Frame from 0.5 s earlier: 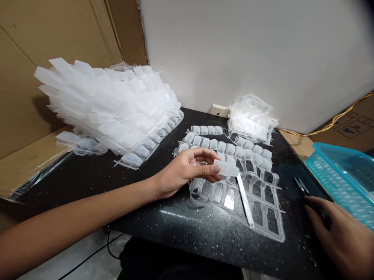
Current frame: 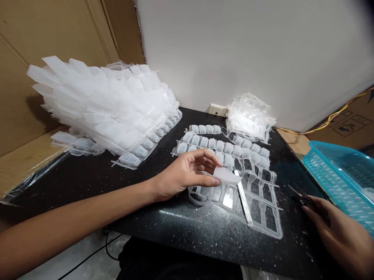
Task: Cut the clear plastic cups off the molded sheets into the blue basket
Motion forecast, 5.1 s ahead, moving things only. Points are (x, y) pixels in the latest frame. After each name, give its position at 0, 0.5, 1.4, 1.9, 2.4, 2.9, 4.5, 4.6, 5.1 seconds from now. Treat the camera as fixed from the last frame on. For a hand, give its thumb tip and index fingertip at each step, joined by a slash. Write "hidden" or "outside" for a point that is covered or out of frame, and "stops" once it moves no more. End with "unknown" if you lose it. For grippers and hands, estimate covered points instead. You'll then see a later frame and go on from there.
clear plastic cup: (226, 176) (228, 179) (229, 185) (227, 185) (226, 188) stops
black thread snips: hidden hidden (263, 181) (261, 194) (251, 192) (247, 193) (240, 196) stops
left hand: (223, 185)/(219, 169) (225, 181)/(221, 172) (226, 188)/(225, 176) (227, 197)/(222, 179) (221, 193)/(220, 187) (224, 192)/(220, 188) (214, 188)/(217, 191) stops

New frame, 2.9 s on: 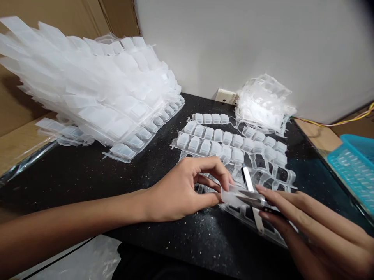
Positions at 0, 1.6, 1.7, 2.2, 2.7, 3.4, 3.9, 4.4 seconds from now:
black thread snips: (266, 205) (258, 206) (258, 206) (263, 208) (263, 208) (264, 207) (265, 204) (266, 208)
left hand: (233, 198)/(228, 193) (219, 192)/(224, 198) (220, 192)/(224, 198) (216, 190)/(225, 194) (213, 189)/(223, 198) (212, 189)/(224, 199) (226, 197)/(232, 197) (230, 199)/(236, 199)
right hand: (271, 213)/(261, 192) (273, 220)/(259, 197) stops

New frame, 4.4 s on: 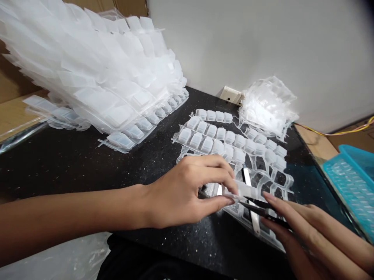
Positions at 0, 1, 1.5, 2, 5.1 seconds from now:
right hand: (273, 224)/(269, 202) (285, 230)/(268, 205) unknown

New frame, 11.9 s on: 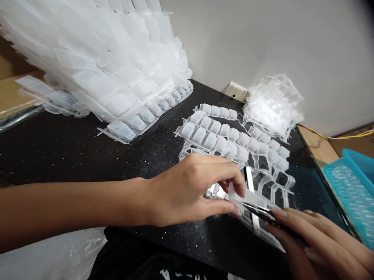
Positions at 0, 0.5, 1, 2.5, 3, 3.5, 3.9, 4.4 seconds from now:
clear plastic cup: (244, 200) (244, 200) (247, 194) (248, 205) (245, 201) (241, 191) (245, 201) (244, 193)
black thread snips: hidden hidden (304, 205) (273, 192) (267, 190) (268, 187) (277, 201) (284, 215)
left hand: (242, 214)/(241, 200) (242, 213)/(241, 201) (250, 212)/(243, 194) (253, 199)/(242, 205) (250, 195)/(236, 192) (211, 274)/(221, 252) (245, 222)/(246, 202) (235, 193)/(243, 195)

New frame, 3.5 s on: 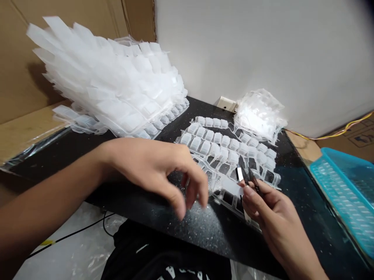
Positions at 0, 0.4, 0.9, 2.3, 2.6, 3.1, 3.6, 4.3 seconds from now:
black thread snips: (252, 181) (256, 190) (264, 201) (268, 200) (260, 199) stops
left hand: (199, 223)/(206, 214) (230, 205)/(232, 191) (223, 185)/(230, 187) (225, 185)/(232, 188) (226, 185)/(233, 186) (226, 188)/(234, 191) stops
right hand: (243, 189)/(238, 189) (240, 194)/(237, 188) (253, 204)/(250, 190) (262, 207)/(268, 191) (262, 205)/(264, 190) (261, 210)/(258, 197) unknown

